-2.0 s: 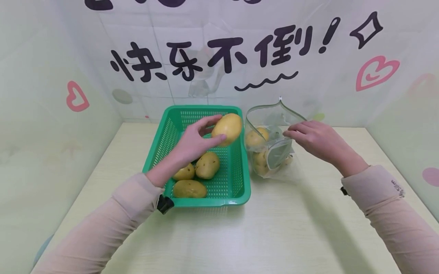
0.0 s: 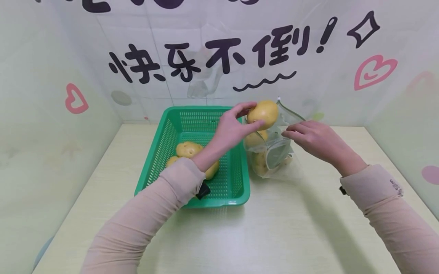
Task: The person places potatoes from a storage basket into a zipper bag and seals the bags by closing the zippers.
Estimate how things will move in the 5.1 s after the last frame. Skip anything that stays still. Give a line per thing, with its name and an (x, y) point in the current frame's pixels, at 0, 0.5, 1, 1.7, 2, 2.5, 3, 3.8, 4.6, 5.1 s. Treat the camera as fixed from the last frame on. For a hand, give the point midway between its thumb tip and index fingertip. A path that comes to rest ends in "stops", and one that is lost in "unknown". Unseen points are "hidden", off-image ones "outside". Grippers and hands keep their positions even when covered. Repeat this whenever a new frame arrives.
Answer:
smooth oval yellow potato: (263, 115) (269, 142) stops
left hand: (254, 112) (250, 108) (237, 114) (227, 125) (223, 128) (216, 133) (209, 140) (205, 152) (206, 156) (209, 159)

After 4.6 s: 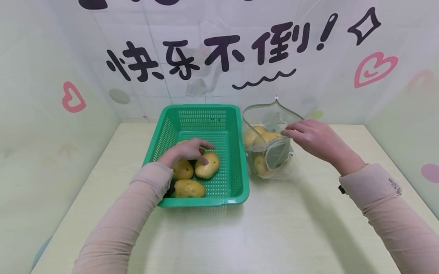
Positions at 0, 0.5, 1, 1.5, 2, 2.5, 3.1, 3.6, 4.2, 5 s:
large round yellow potato: (207, 165) (210, 167) (211, 167) (212, 167) (212, 168) (212, 168) (212, 168) (213, 166) (216, 154) (221, 126)
left hand: (206, 155) (208, 158) (208, 159) (209, 159) (211, 161) (211, 162) (212, 162) (212, 160) (214, 147) (214, 120)

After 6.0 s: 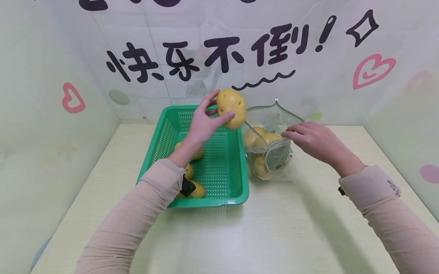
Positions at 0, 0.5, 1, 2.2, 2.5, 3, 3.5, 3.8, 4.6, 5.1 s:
large round yellow potato: (231, 109) (249, 108) (261, 110) (253, 129) stops
left hand: (220, 101) (238, 100) (251, 102) (241, 113) (234, 114) (217, 115) (204, 118) (200, 123) (191, 133) (184, 138)

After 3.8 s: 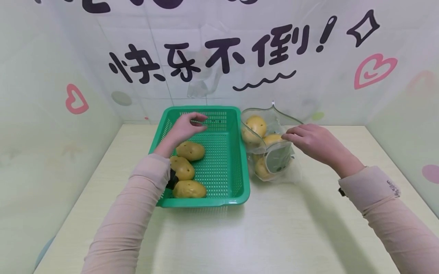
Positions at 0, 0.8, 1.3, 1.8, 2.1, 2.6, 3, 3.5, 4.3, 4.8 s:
oblong dimpled yellow potato: (191, 151) (191, 151) (191, 151) (191, 151) (191, 151) (193, 151) (196, 152) (197, 153) (198, 153) (201, 146)
left hand: (201, 123) (192, 134) (185, 138) (184, 142) (185, 142) (186, 143) (188, 146) (191, 147) (192, 149) (195, 143)

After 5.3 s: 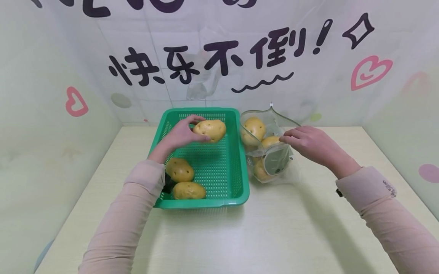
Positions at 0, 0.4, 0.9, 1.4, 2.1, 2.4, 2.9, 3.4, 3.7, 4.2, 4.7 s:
large round yellow potato: (253, 131) (253, 131) (253, 131) (253, 131) (253, 131) (253, 131) (252, 134) (261, 141) (268, 139) (258, 147) (258, 147)
oblong dimpled yellow potato: (209, 131) (215, 117) (235, 109) (256, 114) (272, 136) (272, 136) (274, 139) (284, 145) (292, 142) (285, 146) (284, 145)
clear plastic zipper bag: (270, 145) (269, 144) (269, 145) (270, 144) (271, 145) (270, 145) (269, 144) (276, 141) (284, 131) (276, 133) (275, 133)
left hand: (202, 129) (206, 114) (226, 107) (247, 111) (246, 122) (240, 124) (231, 129) (230, 114) (234, 99) stops
right hand: (280, 141) (280, 141) (280, 141) (280, 141) (283, 140) (283, 138) (289, 135) (304, 121) (316, 101) (310, 105) (303, 109)

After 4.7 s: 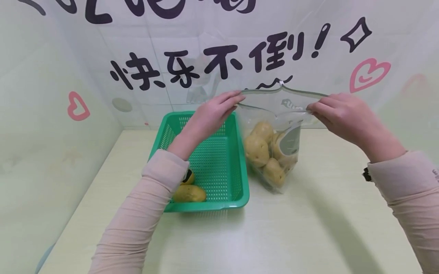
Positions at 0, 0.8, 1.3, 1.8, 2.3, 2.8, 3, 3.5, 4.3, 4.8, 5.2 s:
small dark-spotted potato: (186, 176) (186, 176) (186, 176) (186, 176) (186, 176) (186, 176) (186, 176) (186, 170) (187, 170) (190, 166) (192, 164)
left hand: (234, 103) (209, 107) (194, 126) (189, 140) (188, 150) (184, 157) (185, 160) (184, 165) (184, 169) (186, 166) (186, 164)

